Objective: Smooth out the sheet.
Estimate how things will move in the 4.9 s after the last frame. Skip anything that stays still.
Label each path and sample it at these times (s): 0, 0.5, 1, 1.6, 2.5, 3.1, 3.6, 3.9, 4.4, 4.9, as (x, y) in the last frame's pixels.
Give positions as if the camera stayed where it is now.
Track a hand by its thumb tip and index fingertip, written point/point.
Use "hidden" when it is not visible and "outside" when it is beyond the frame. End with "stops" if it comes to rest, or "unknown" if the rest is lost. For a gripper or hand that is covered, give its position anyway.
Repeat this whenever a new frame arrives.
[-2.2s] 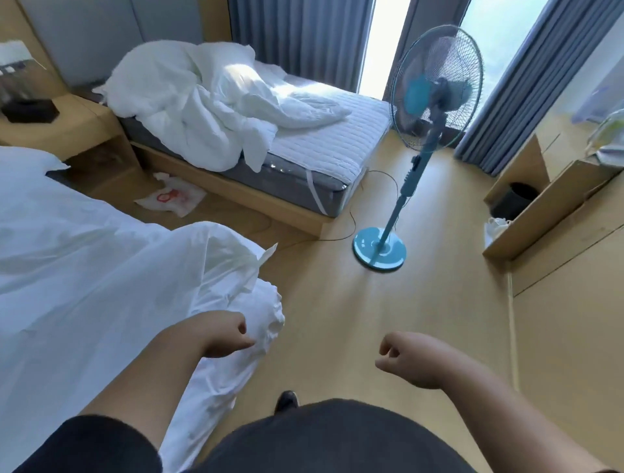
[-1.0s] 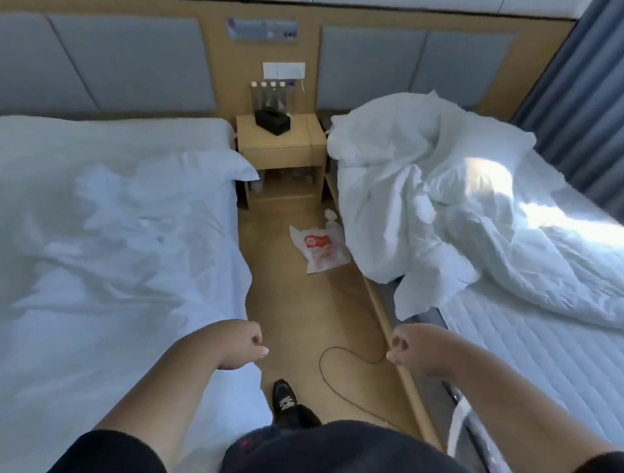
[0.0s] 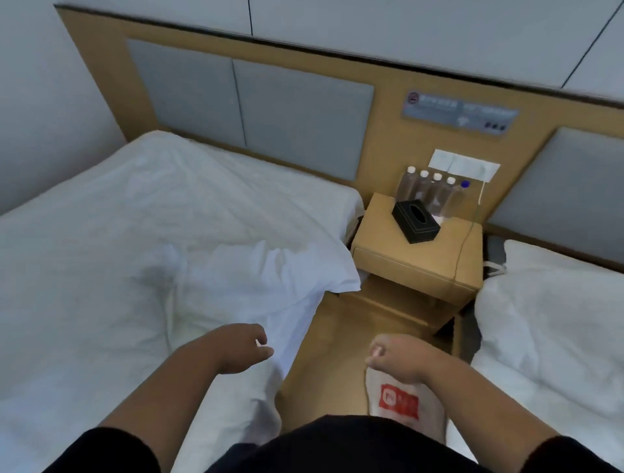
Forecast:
white bed sheet: (137, 268) (137, 268) (137, 268) (225, 213) (178, 169) (169, 182) (180, 176) (206, 165) (254, 154) (241, 177)
left hand: (271, 348)/(265, 344) (272, 240)/(268, 239) (284, 250)/(279, 244) (283, 249)/(274, 249) (238, 184)/(249, 187) (257, 233)/(248, 241) (279, 203)/(279, 206) (292, 182)/(283, 194) (319, 185)/(307, 204) (335, 200)/(323, 207)
right hand: (366, 360)/(370, 357) (333, 247)/(339, 253) (339, 231)/(340, 236) (311, 231)/(318, 238) (295, 190)/(291, 200) (286, 213)/(292, 227) (288, 203)/(297, 209) (319, 168)/(327, 174) (353, 155)/(356, 157) (361, 156)/(366, 160)

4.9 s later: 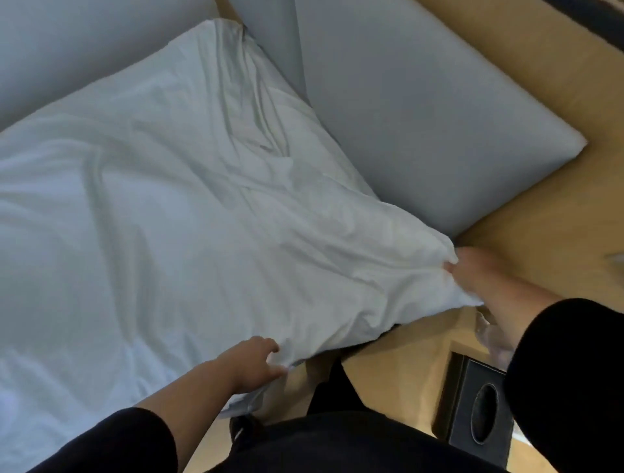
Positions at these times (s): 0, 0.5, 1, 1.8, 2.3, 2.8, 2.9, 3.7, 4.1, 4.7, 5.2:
white bed sheet: (171, 229) (187, 209) (269, 169) (304, 210) (287, 203) (192, 224) (192, 224) (192, 224) (192, 224) outside outside
left hand: (285, 367)/(277, 344) (273, 295)/(273, 289) (337, 211)/(305, 221) (364, 146)/(354, 150) (314, 275)/(314, 255) (225, 335)/(222, 316) (197, 353)/(198, 331) outside outside outside outside
right hand: (447, 256)/(453, 269) (397, 256)/(412, 251) (345, 295)/(350, 283) (420, 250)/(430, 239) (407, 272)/(422, 272) (335, 282)/(348, 260) (295, 284)/(304, 258) outside outside outside outside

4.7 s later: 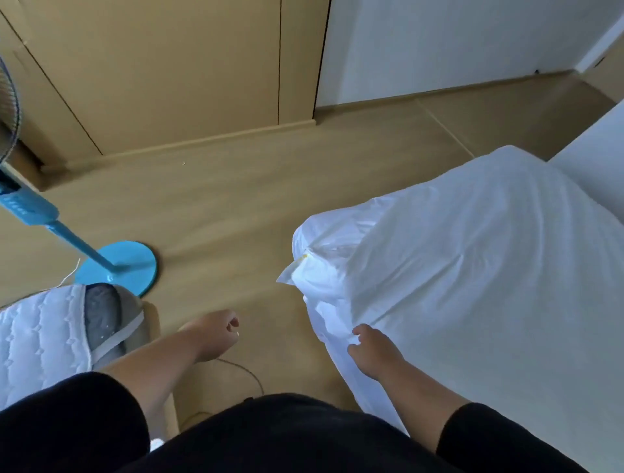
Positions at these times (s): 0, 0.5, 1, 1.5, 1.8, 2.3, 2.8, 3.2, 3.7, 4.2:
white bed sheet: (492, 283) (455, 241) (433, 217) (470, 221) (461, 188) (452, 183) (428, 221) (448, 210) (445, 210) (428, 209)
left hand: (235, 332)/(236, 324) (275, 247)/(268, 254) (322, 204)/(314, 214) (369, 175)/(367, 179) (343, 150)/(337, 159) (316, 155)/(310, 155) (340, 171)/(333, 173) (368, 180)/(366, 184) (385, 190)/(384, 194) (388, 192)/(382, 204)
right hand: (352, 344)/(355, 328) (334, 249)/(349, 271) (350, 227)/(345, 227) (363, 205)/(364, 197) (356, 129)/(375, 144) (329, 191)/(336, 201) (355, 218)/(356, 224) (381, 235)/(375, 233) (371, 210)/(374, 220) (337, 208)/(327, 226)

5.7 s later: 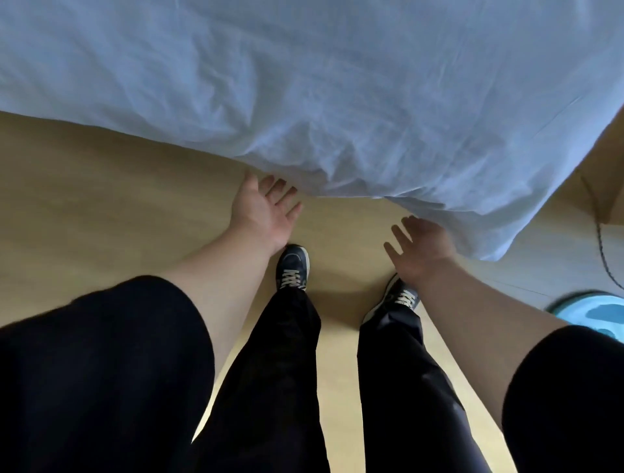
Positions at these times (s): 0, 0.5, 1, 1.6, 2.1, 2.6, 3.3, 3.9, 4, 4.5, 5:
white bed sheet: (341, 93) (342, 109) (331, 130) (333, 103) (307, 77) (253, 33) outside outside outside outside outside
left hand: (255, 170)/(282, 174) (310, 166)/(316, 160) (285, 181)/(299, 189) (257, 138)/(284, 140) (132, 120)/(174, 106) (147, 204)/(148, 203) outside outside outside outside outside
right hand: (412, 222)/(403, 214) (390, 181)/(381, 174) (374, 199)/(374, 197) (362, 271)/(364, 256) (290, 180)/(288, 177) (288, 241)/(288, 243) outside outside outside outside outside

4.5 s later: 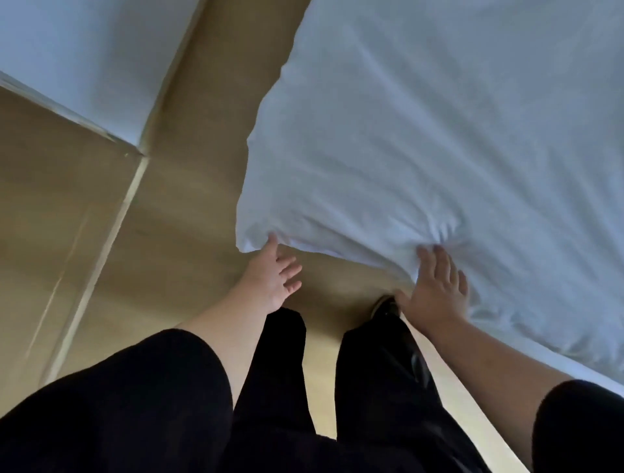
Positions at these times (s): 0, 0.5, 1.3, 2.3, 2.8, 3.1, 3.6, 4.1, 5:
white bed sheet: (449, 146) (414, 196) (411, 172) (456, 166) (536, 51) stops
left hand: (277, 232)/(290, 254) (244, 215)/(249, 203) (303, 205)/(259, 164) (230, 241)/(230, 230) (377, 336)/(364, 310) outside outside outside outside
right hand: (397, 290)/(424, 248) (404, 263)/(402, 265) (360, 244)/(391, 198) (375, 268)/(387, 230) (542, 455)/(553, 400) outside outside outside outside

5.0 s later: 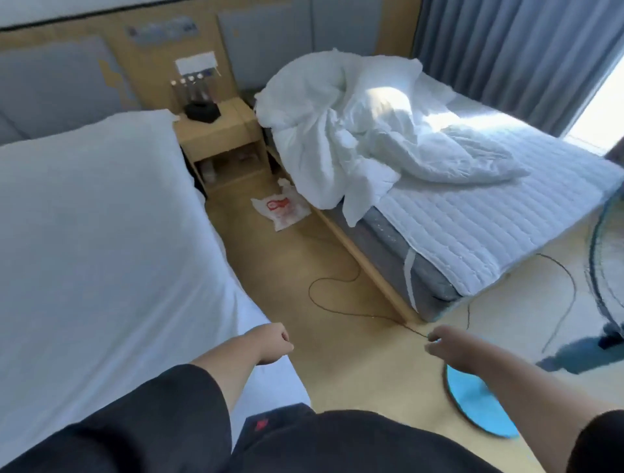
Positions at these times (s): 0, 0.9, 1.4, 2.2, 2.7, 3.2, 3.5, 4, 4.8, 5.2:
white bed sheet: (107, 263) (107, 263) (107, 263) (107, 263) (105, 225) (112, 222) (100, 219) (113, 207) (118, 202) (128, 216)
left hand: (283, 347)/(277, 348) (216, 189)/(214, 192) (183, 140)/(183, 146) (144, 127)/(142, 133) (167, 148)/(147, 153) (129, 137)/(129, 138) (128, 135)/(129, 134) (150, 127)/(147, 134) (158, 135)/(153, 139) (166, 145)/(155, 146)
right hand: (430, 349)/(439, 354) (277, 170)/(279, 174) (213, 120)/(215, 126) (162, 112)/(167, 118) (164, 138)/(166, 142) (139, 130)/(144, 142) (126, 123)/(132, 135) (147, 112)/(156, 123) (155, 120)/(156, 118) (153, 141)/(160, 138)

